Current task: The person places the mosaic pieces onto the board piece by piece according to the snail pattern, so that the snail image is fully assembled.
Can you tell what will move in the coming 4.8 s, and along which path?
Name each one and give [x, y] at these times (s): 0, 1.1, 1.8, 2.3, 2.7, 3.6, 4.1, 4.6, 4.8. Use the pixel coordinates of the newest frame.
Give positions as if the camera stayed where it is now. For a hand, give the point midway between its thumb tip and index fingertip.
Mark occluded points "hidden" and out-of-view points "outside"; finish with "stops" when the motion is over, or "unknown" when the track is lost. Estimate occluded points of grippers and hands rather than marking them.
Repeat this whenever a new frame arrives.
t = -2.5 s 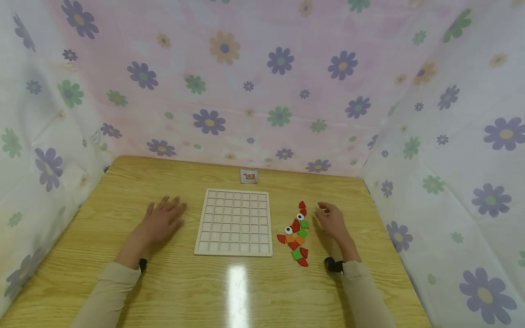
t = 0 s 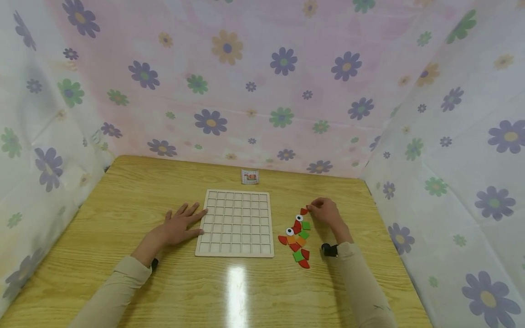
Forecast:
red quarter-circle mosaic piece: [309, 207] [314, 209] [313, 207] [301, 212] [290, 212] [276, 206] [267, 207] [259, 209] [257, 209]
right hand: [315, 207] [321, 208] [319, 207] [308, 212] [296, 211] [282, 206] [273, 207] [265, 209] [263, 209]

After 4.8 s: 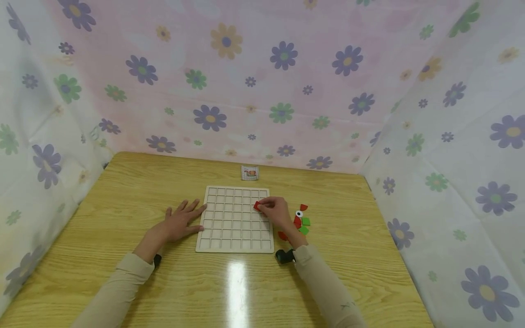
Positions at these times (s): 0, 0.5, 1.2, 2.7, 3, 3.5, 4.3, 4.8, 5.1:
right hand: [263, 206] [261, 206] [260, 208] [259, 209] [260, 208] [264, 209] [306, 205] [309, 207] [308, 209]

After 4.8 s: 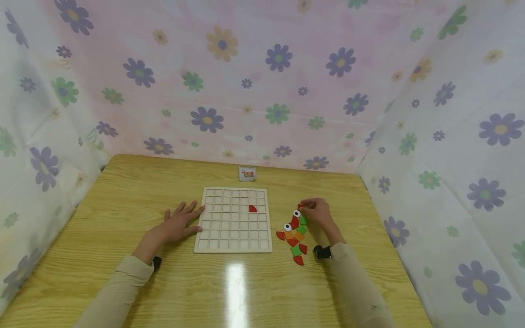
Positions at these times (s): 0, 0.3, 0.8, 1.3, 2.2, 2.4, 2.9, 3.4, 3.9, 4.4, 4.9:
red quarter-circle mosaic piece: [300, 207] [300, 207] [299, 210] [298, 206] [274, 211] [270, 216] [265, 219] [261, 218] [255, 218] stops
right hand: [306, 207] [305, 208] [306, 209] [305, 204] [281, 212] [277, 216] [269, 220] [265, 217] [261, 216] stops

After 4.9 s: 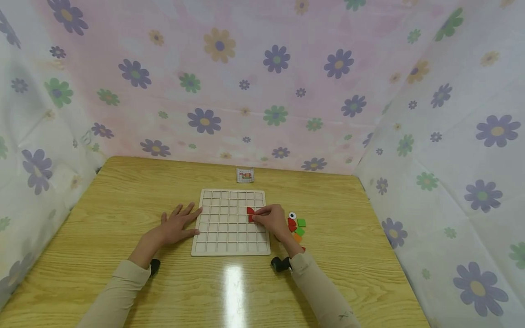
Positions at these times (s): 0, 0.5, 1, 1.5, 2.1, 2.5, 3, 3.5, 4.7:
right hand: [258, 217] [257, 217] [257, 217] [257, 218] [257, 215] [265, 212] [278, 228] [282, 237] [298, 237]

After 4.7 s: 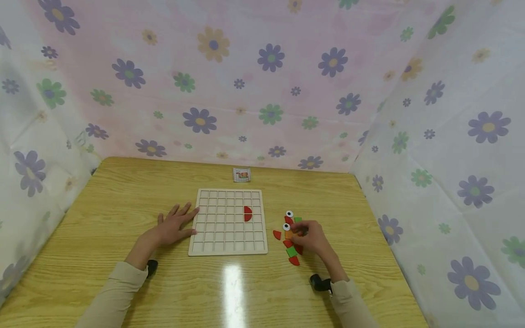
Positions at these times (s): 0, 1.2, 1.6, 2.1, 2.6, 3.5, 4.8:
orange square mosaic piece: [289, 235] [287, 227] [282, 228] [275, 228] [267, 224] [255, 215] [244, 208]
right hand: [295, 235] [293, 231] [289, 229] [283, 228] [274, 224] [261, 215] [250, 206]

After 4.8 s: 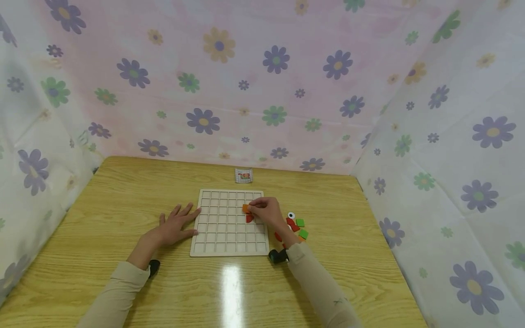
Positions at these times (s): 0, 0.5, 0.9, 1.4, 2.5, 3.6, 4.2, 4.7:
right hand: [252, 207] [249, 206] [249, 207] [248, 207] [248, 209] [247, 208] [260, 211] [293, 233]

